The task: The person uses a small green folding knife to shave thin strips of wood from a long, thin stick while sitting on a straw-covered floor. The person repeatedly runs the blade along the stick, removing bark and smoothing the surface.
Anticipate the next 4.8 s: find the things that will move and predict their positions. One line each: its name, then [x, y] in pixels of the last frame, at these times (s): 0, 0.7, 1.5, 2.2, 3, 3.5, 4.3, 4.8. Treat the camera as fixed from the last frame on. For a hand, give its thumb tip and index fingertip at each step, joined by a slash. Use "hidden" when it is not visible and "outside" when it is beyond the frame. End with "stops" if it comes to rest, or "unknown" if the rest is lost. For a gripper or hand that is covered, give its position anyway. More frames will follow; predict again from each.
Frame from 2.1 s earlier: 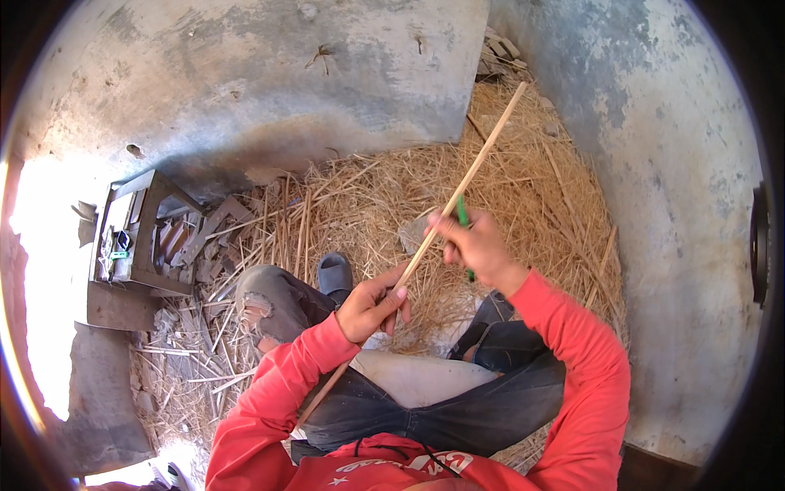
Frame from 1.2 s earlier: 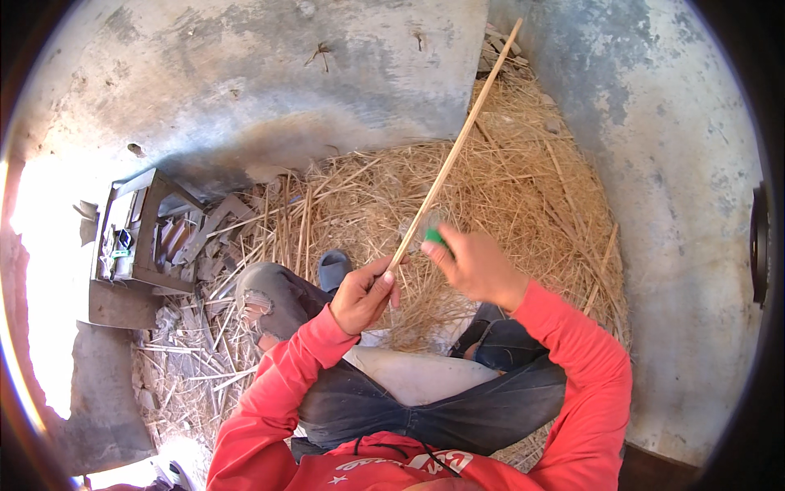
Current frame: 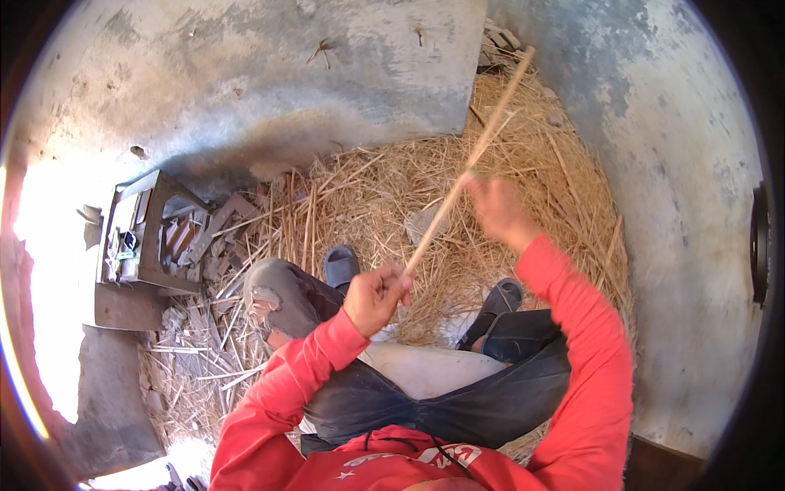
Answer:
long thin wooden stick: [460, 187] [465, 196] [487, 188] [500, 208] [459, 169] [464, 177] [469, 173] [468, 168]
small green folding knife: [478, 187] [498, 172] [561, 136] [596, 145] [443, 228] [487, 167] [500, 155] [486, 169]
left hand: [407, 277]/[411, 272] [397, 292]/[402, 287] [397, 297]/[401, 291] [402, 313]/[404, 297] [395, 281]/[399, 268] [392, 276]/[409, 279] stops
right hand: [465, 178]/[472, 196] [489, 168]/[497, 193] [547, 132]/[557, 140] [587, 128]/[587, 144] [432, 224]/[450, 237] [477, 164]/[485, 180] [490, 149]/[496, 167] [479, 163]/[476, 180]

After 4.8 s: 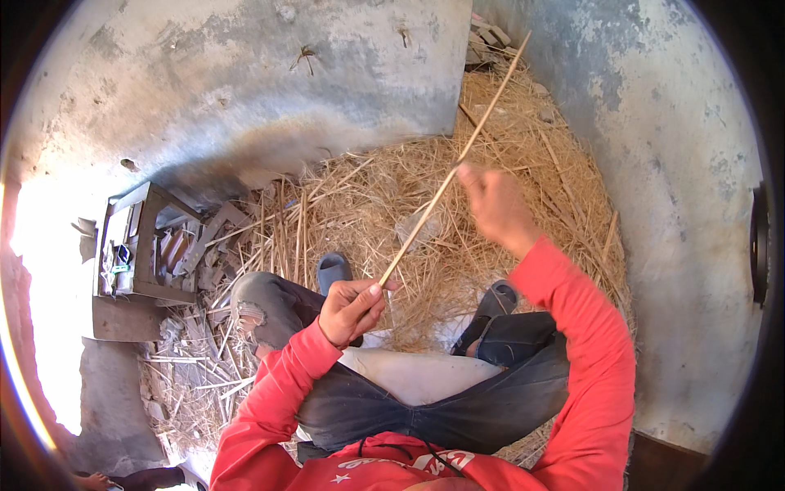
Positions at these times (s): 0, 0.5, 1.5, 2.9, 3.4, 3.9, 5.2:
long thin wooden stick: [453, 173] [446, 164] [419, 139] [374, 234] [400, 191] [416, 197] [442, 232]
small green folding knife: [472, 173] [467, 188] [457, 216] [513, 173] [477, 185] [409, 259] [533, 129]
left hand: [374, 286]/[395, 290] [377, 276]/[398, 277] [372, 269]/[386, 257] [271, 305]/[279, 286] [365, 274]/[378, 252] [391, 261]/[405, 249] [378, 304]/[402, 287]
right hand: [463, 167]/[462, 184] [436, 194]/[444, 215] [460, 232]/[472, 216] [504, 172]/[490, 162] [471, 192]/[482, 191] [401, 270]/[426, 273] [522, 124]/[526, 165]

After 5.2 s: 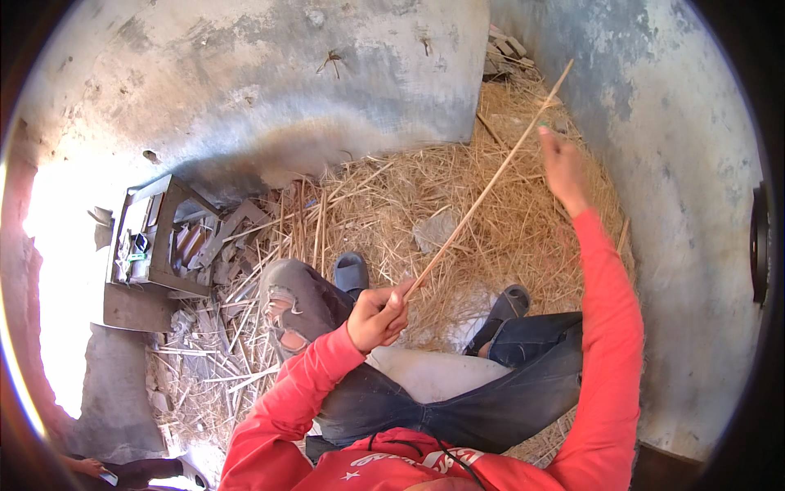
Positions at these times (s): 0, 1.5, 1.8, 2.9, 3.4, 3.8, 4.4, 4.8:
long thin wooden stick: [461, 228] [440, 211] [455, 230] [444, 260] [421, 235] [409, 252] [448, 263] [407, 268]
small green folding knife: [547, 135] [501, 172] [491, 187] [590, 148] [434, 253] [459, 196] [546, 149] [461, 211]
left hand: [399, 295]/[422, 281] [393, 282]/[417, 272] [408, 294]/[432, 289] [391, 322]/[410, 315] [392, 281]/[407, 259] [389, 290]/[405, 269] [409, 316]/[426, 289] [405, 281]/[414, 255]
right hand: [537, 131]/[541, 170] [486, 174]/[492, 187] [463, 191]/[469, 209] [584, 137]/[587, 157] [423, 260]/[452, 266] [464, 189]/[482, 207] [528, 139]/[521, 157] [448, 221]/[463, 231]

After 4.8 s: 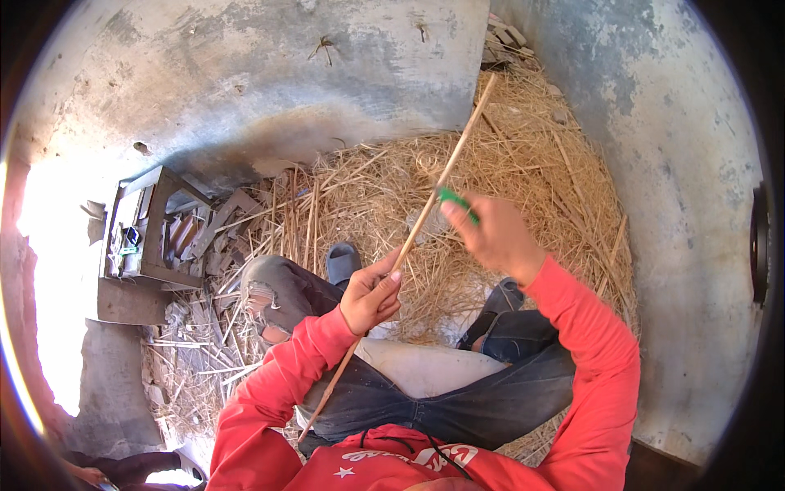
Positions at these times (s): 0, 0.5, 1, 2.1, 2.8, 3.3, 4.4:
long thin wooden stick: [400, 260] [398, 261] [388, 265] [407, 264] [431, 269] [482, 337] [467, 273]
small green folding knife: [457, 203] [430, 245] [440, 223] [459, 211] [544, 166] [657, 254] [548, 384]
left hand: [398, 274]/[408, 246] [391, 279]/[402, 253] [383, 278]/[399, 254] [398, 282]/[414, 261] [415, 297]/[428, 266] [414, 382]/[431, 345] [343, 391]/[347, 374]
right hand: [443, 212]/[459, 223] [432, 240]/[437, 231] [431, 234]/[447, 227] [453, 223]/[463, 218] [525, 161]/[517, 171] [655, 227]/[639, 216] [571, 380]/[549, 352]

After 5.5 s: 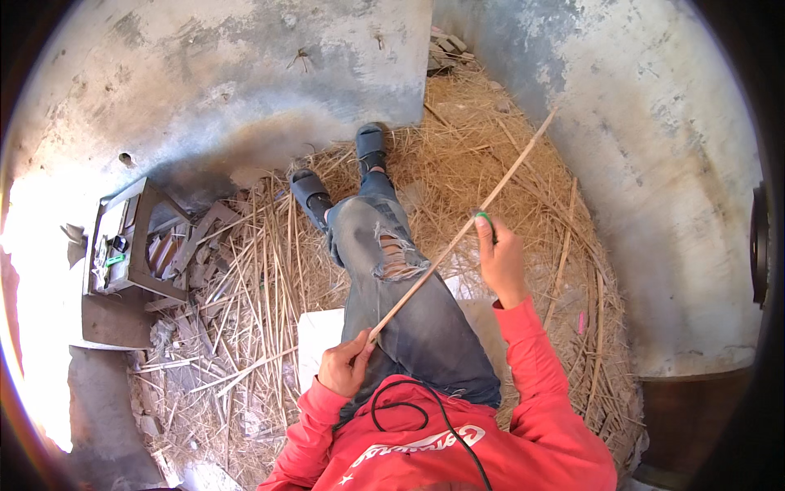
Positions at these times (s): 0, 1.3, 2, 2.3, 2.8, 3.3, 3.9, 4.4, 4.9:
long thin wooden stick: [456, 239] [460, 133] [441, 118] [436, 122] [410, 108] [420, 115] [407, 146] [420, 179] [414, 188]
small green folding knife: [486, 222] [512, 181] [419, 205] [423, 187] [441, 188] [412, 217] [440, 199] [414, 229] [417, 212]
left hand: [370, 346]/[368, 331] [396, 279]/[387, 257] [392, 257]/[390, 243] [391, 252]/[388, 237] [381, 240]/[375, 219] [390, 249]/[379, 219] [387, 244]/[382, 225] [392, 258]/[384, 250] [391, 256]/[383, 244]
right hand: [480, 217]/[479, 218] [506, 181]/[497, 180] [415, 211]/[438, 215] [413, 201]/[434, 206] [430, 194]/[438, 218] [390, 227]/[392, 222] [435, 201]/[442, 215] [405, 234]/[423, 234] [409, 221]/[431, 222]

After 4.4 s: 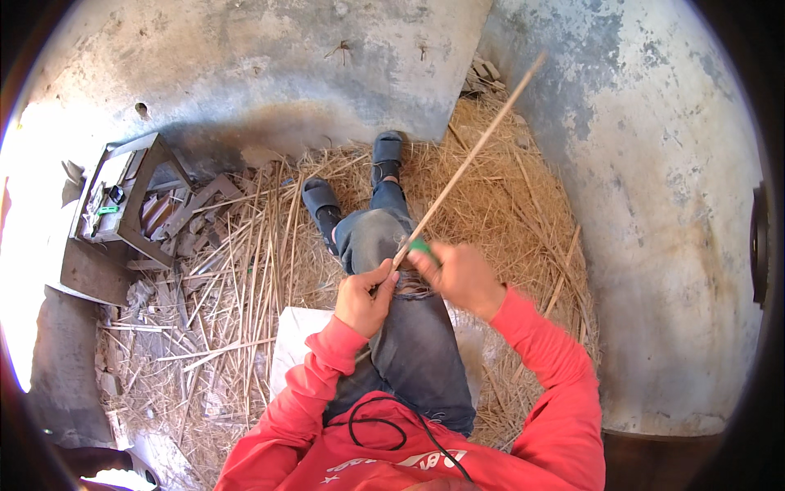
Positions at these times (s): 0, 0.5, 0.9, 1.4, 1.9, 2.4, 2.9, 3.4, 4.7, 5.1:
long thin wooden stick: [439, 201] [431, 209] [435, 204] [437, 184] [440, 190] [426, 213] [420, 209] [419, 223] [402, 235] [408, 238]
small green folding knife: [423, 250] [429, 234] [464, 186] [422, 226] [416, 244] [457, 195] [405, 252] [527, 162] [432, 232] [523, 176]
left hand: [395, 275]/[388, 264] [394, 273]/[388, 258] [388, 278]/[384, 267] [385, 276]/[382, 266] [376, 286]/[373, 273] [343, 314]/[342, 301] [341, 307]/[344, 299] [320, 323]/[319, 310] [306, 335]/[305, 323] [290, 347]/[289, 337]
right hand: [414, 254]/[430, 257] [421, 241]/[440, 246] [449, 194]/[457, 210] [416, 238]/[429, 229] [408, 253]/[429, 253] [450, 195]/[454, 210] [396, 260]/[422, 257] [512, 160]/[520, 175] [430, 221]/[448, 227] [521, 169]/[517, 170]

